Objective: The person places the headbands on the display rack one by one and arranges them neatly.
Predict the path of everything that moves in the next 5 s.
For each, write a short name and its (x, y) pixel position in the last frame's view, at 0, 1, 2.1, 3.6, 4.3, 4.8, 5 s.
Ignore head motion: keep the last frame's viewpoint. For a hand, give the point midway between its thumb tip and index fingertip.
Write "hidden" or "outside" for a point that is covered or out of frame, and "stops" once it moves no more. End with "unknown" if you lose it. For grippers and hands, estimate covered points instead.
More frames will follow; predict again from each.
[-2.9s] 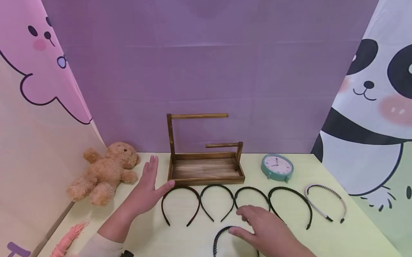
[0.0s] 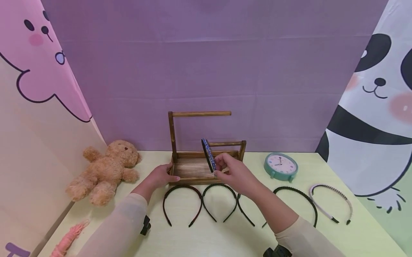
blue patterned headband: (209, 156) (232, 151) (237, 154) (234, 152) stops
pale pink headband: (331, 201) (331, 201) (331, 201) (324, 203) (324, 204) (324, 194) (319, 183)
right hand: (222, 167) (242, 157) (249, 159) (321, 193) (318, 195) (318, 185) (315, 175)

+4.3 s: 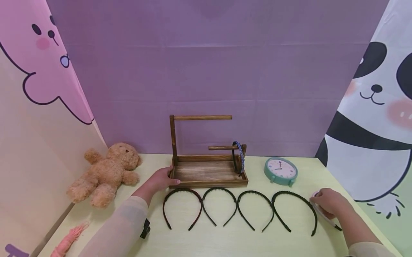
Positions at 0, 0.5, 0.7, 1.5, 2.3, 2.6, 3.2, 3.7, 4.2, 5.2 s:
pale pink headband: (324, 208) (323, 198) (319, 186) (278, 148) (226, 152) (213, 155) (214, 154) (221, 156) stops
right hand: (318, 199) (318, 189) (315, 180) (290, 158) (243, 162) (228, 165) (225, 162) (229, 162) stops

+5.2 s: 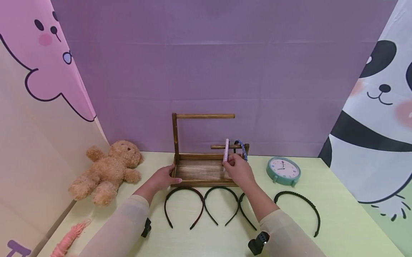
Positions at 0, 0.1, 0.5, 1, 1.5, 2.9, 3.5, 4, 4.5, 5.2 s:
black toothed headband: (298, 208) (298, 208) (298, 208) (298, 208) (298, 208) (296, 208) (288, 191) (277, 169) (272, 143) (260, 124)
right hand: (232, 162) (232, 162) (237, 164) (260, 172) (281, 190) (290, 195) (290, 184) (285, 170) (282, 151) (270, 133)

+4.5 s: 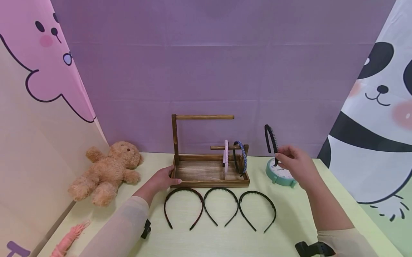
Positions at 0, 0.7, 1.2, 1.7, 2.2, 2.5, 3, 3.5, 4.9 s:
black toothed headband: (271, 143) (260, 125) (246, 117) (230, 117) (212, 121) (203, 125) (191, 128) (186, 129) (184, 129)
right hand: (281, 152) (270, 134) (254, 127) (239, 127) (223, 130) (213, 134) (201, 136) (195, 135) (218, 153)

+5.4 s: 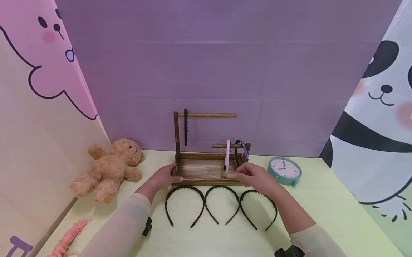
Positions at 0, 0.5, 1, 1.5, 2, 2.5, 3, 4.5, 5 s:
black toothed headband: (259, 207) (259, 207) (259, 207) (265, 197) (264, 183) (263, 165) (261, 150) (241, 115) (223, 117)
right hand: (242, 173) (250, 200) (251, 205) (260, 196) (269, 181) (273, 166) (273, 155) (251, 125) (232, 126)

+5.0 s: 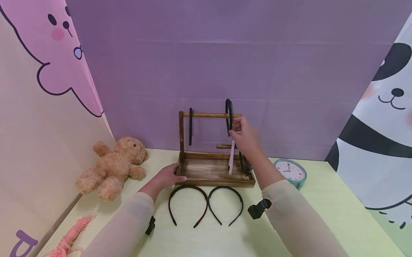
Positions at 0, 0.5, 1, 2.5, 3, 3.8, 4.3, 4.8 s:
black toothed headband: (229, 117) (213, 123) (206, 127) stops
right hand: (238, 127) (222, 132) (216, 135) (218, 153) (218, 182) (220, 203) (222, 204) (228, 201)

